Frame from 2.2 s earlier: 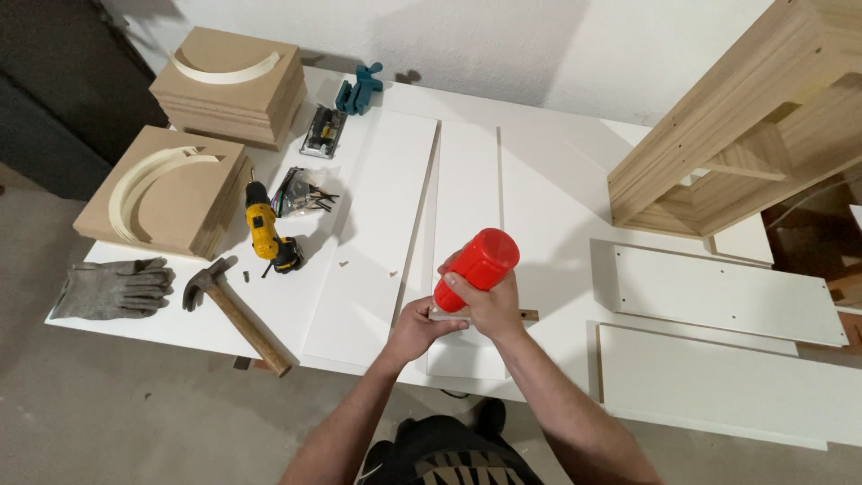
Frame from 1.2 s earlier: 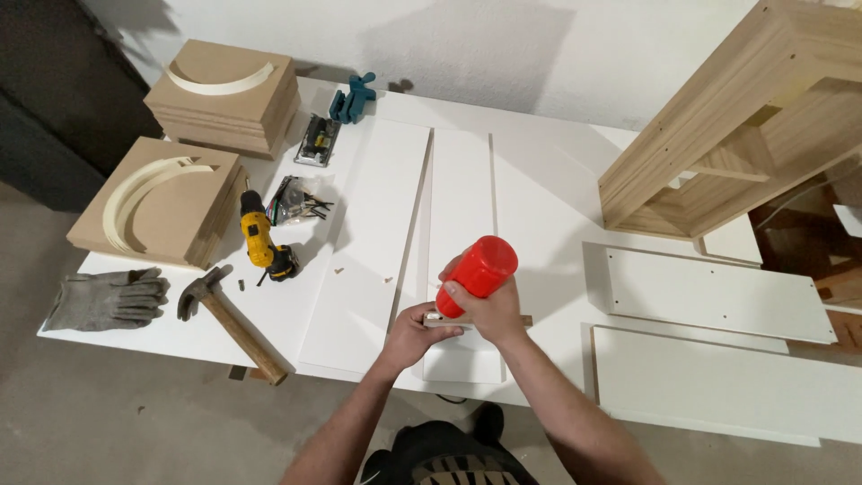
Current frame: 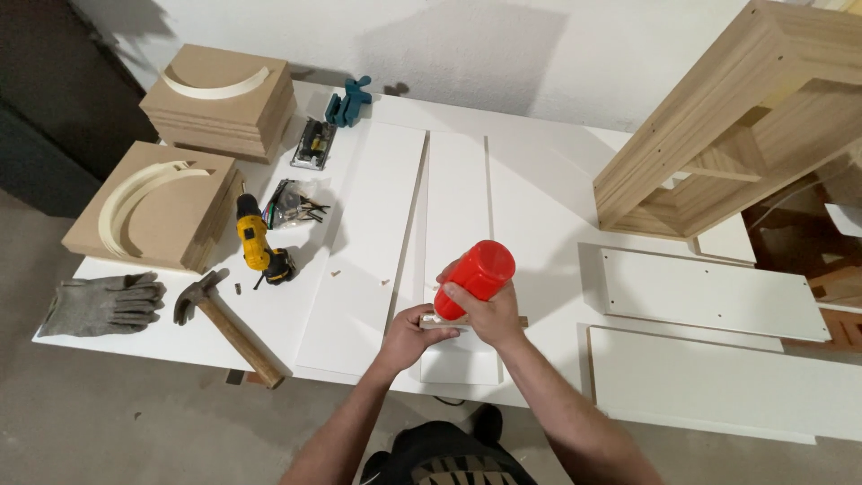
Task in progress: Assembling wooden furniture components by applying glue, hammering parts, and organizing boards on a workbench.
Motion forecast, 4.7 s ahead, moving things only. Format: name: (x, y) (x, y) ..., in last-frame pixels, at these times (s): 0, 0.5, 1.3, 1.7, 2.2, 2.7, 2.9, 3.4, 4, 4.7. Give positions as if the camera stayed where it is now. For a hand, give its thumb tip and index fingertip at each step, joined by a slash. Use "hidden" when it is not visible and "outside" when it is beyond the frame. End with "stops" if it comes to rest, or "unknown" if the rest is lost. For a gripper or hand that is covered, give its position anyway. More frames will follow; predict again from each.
red glue bottle: (475, 279) (489, 279) (545, 282) (570, 283) (562, 284) (616, 300) (616, 309) (563, 305) (581, 302) (581, 302)
small white wooden panel: (465, 335) (466, 336) (472, 330) (472, 328) (471, 330) (470, 329) (476, 336) (494, 321) (507, 307) (515, 297)
left hand: (465, 335)/(458, 318) (462, 336)/(455, 320) (459, 337)/(454, 318) (459, 335)/(453, 318) (460, 337)/(454, 320) (438, 335)/(446, 299) (453, 334)/(464, 316) (472, 318)/(471, 310) (510, 299)/(490, 298) (554, 292)/(567, 254)
right hand: (439, 288)/(453, 262) (452, 288)/(469, 263) (511, 285)/(526, 264) (533, 285)/(550, 264) (528, 286)/(546, 263) (605, 288)/(618, 277) (645, 293)/(615, 296) (570, 302)/(545, 305) (535, 311)/(553, 322) (575, 288)/(570, 278)

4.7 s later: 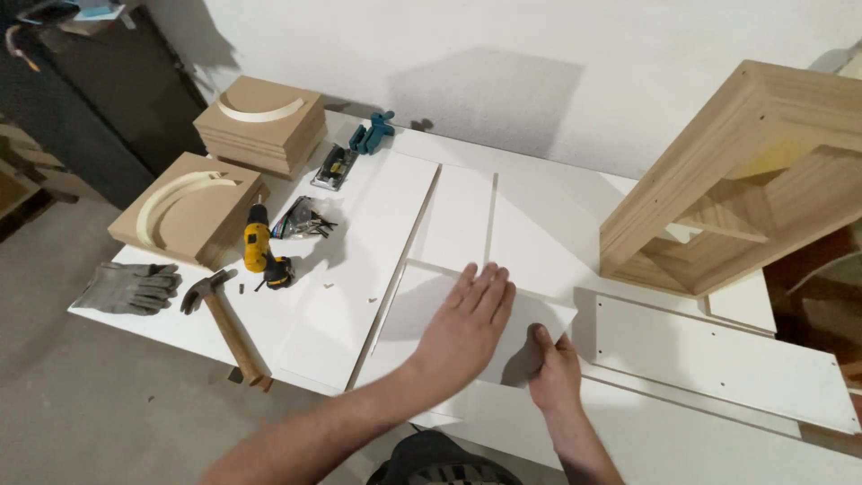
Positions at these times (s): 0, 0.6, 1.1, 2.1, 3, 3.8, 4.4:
small white wooden panel: (471, 327) (486, 308) (488, 298) (460, 260) (461, 274) (468, 254) (462, 285)
left hand: (495, 325)/(512, 289) (455, 388)/(454, 367) (479, 370)/(487, 376) (414, 278)/(414, 262) (444, 275)/(444, 255) (453, 353)/(462, 362) (414, 315)/(447, 300)
right hand: (542, 329)/(541, 318) (558, 326)/(554, 317) (560, 323)/(551, 322) (463, 420)/(474, 405) (492, 343)/(484, 317) (530, 293)/(530, 293) (525, 342)/(525, 317)

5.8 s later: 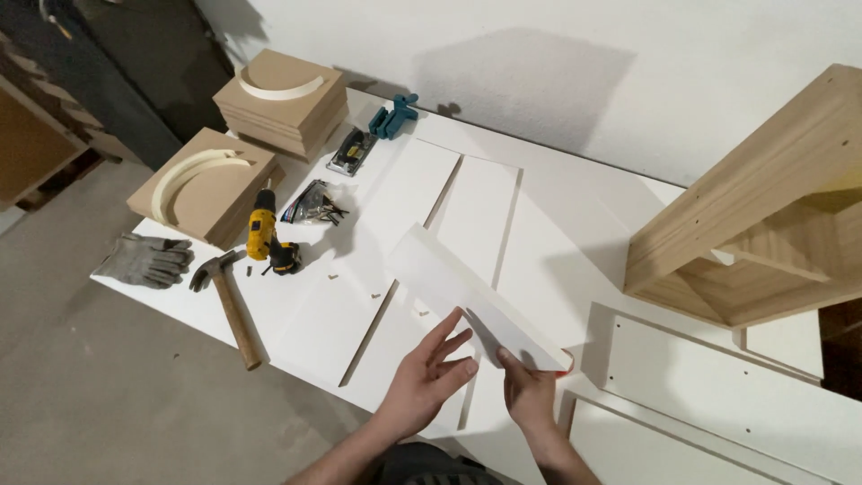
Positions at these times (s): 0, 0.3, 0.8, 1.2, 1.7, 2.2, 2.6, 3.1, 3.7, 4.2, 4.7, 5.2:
small white wooden panel: (474, 300) (458, 299) (445, 306) (462, 299) (475, 295) (477, 285) (375, 260) (325, 252) stops
left hand: (471, 364)/(457, 311) (421, 353)/(429, 306) (383, 374)/(400, 316) (389, 368)/(402, 313) (398, 361)/(412, 312) (381, 366)/(389, 360) (309, 319)/(304, 296) (325, 295)/(328, 268) stops
right hand: (500, 348)/(512, 321) (489, 347)/(505, 325) (480, 345)/(483, 319) (492, 338)/(487, 313) (506, 334)/(498, 314) (519, 317)/(524, 310) (393, 259)/(434, 254) (324, 245)/(341, 234) stops

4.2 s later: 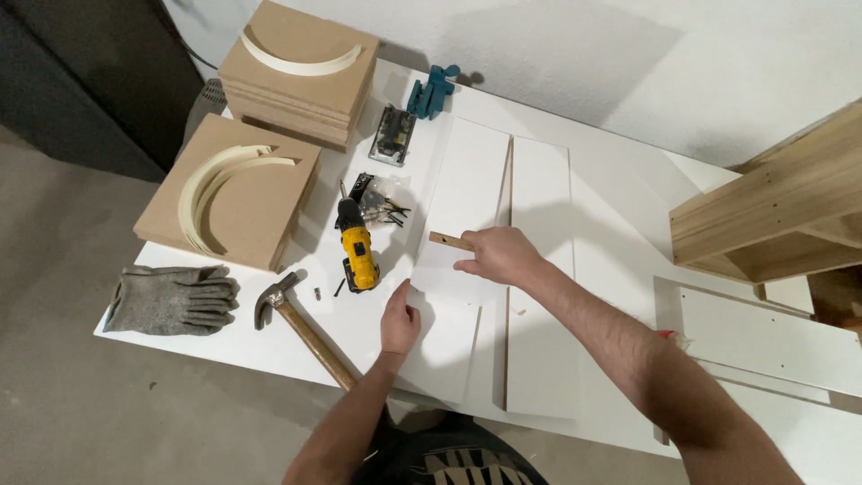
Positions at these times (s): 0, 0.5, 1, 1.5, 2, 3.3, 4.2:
left hand: (409, 307)/(407, 281) (408, 307)/(408, 281) (408, 308)/(408, 283) (408, 308)/(407, 283) (410, 308)/(408, 282) (437, 279)/(435, 262) (429, 277)/(428, 260)
right hand: (459, 263)/(470, 254) (459, 265)/(470, 254) (459, 267)/(469, 255) (461, 268)/(465, 252) (467, 274)/(470, 254) (430, 201)/(447, 212) (424, 190)/(448, 203)

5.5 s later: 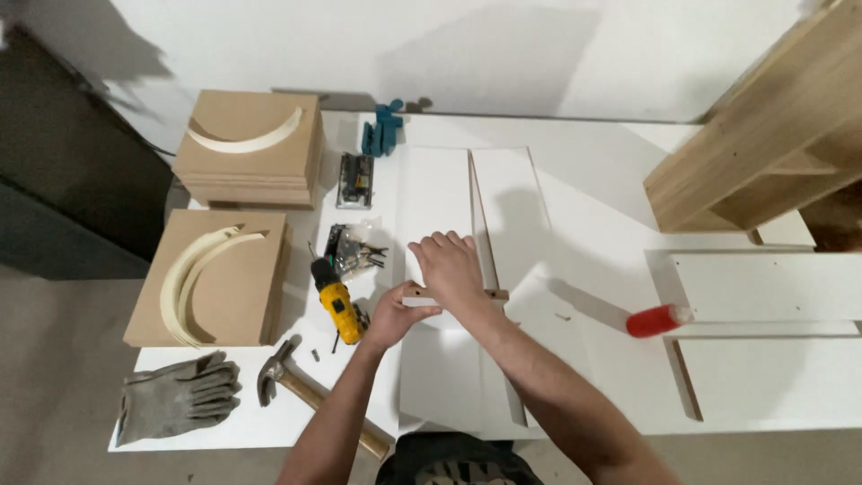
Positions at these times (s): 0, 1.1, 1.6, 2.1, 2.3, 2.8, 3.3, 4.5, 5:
red glue bottle: (656, 321) (656, 321) (643, 266) (614, 218) (523, 231) (439, 232) (428, 235) (423, 247) (423, 247)
left hand: (441, 296)/(429, 286) (429, 326)/(394, 302) (443, 399)/(428, 386) (456, 368)/(451, 353) (454, 366)/(450, 351) (452, 368)/(448, 353) stops
right hand: (413, 231)/(428, 244) (648, 326)/(682, 326) (640, 288)/(650, 279) (606, 203)/(629, 178) (492, 224)/(518, 194) (407, 235)/(430, 204) (401, 238)/(414, 223) (398, 250)/(403, 242) (398, 249)/(404, 242)

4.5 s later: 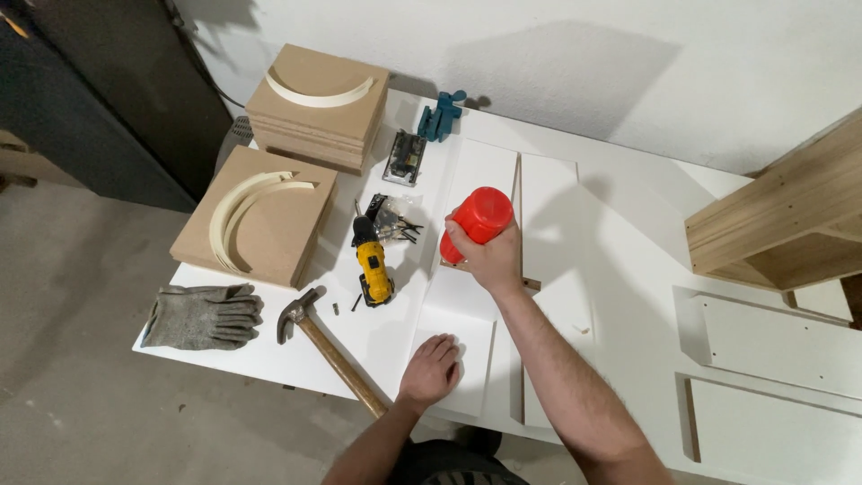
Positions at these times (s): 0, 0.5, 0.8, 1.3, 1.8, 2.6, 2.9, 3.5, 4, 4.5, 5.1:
red glue bottle: (475, 224) (476, 224) (474, 224) (476, 220) (476, 221) (626, 176) (557, 201) (493, 219) (482, 220) (492, 222) (495, 220)
right hand: (451, 223)/(457, 217) (451, 222)/(457, 217) (448, 222)/(466, 219) (447, 220)/(468, 208) (448, 219)/(469, 207) (653, 155)/(631, 154) (535, 190)/(548, 182) (469, 216)/(477, 209) (456, 221)/(464, 211) (467, 222)/(477, 213) (468, 221)/(478, 210)

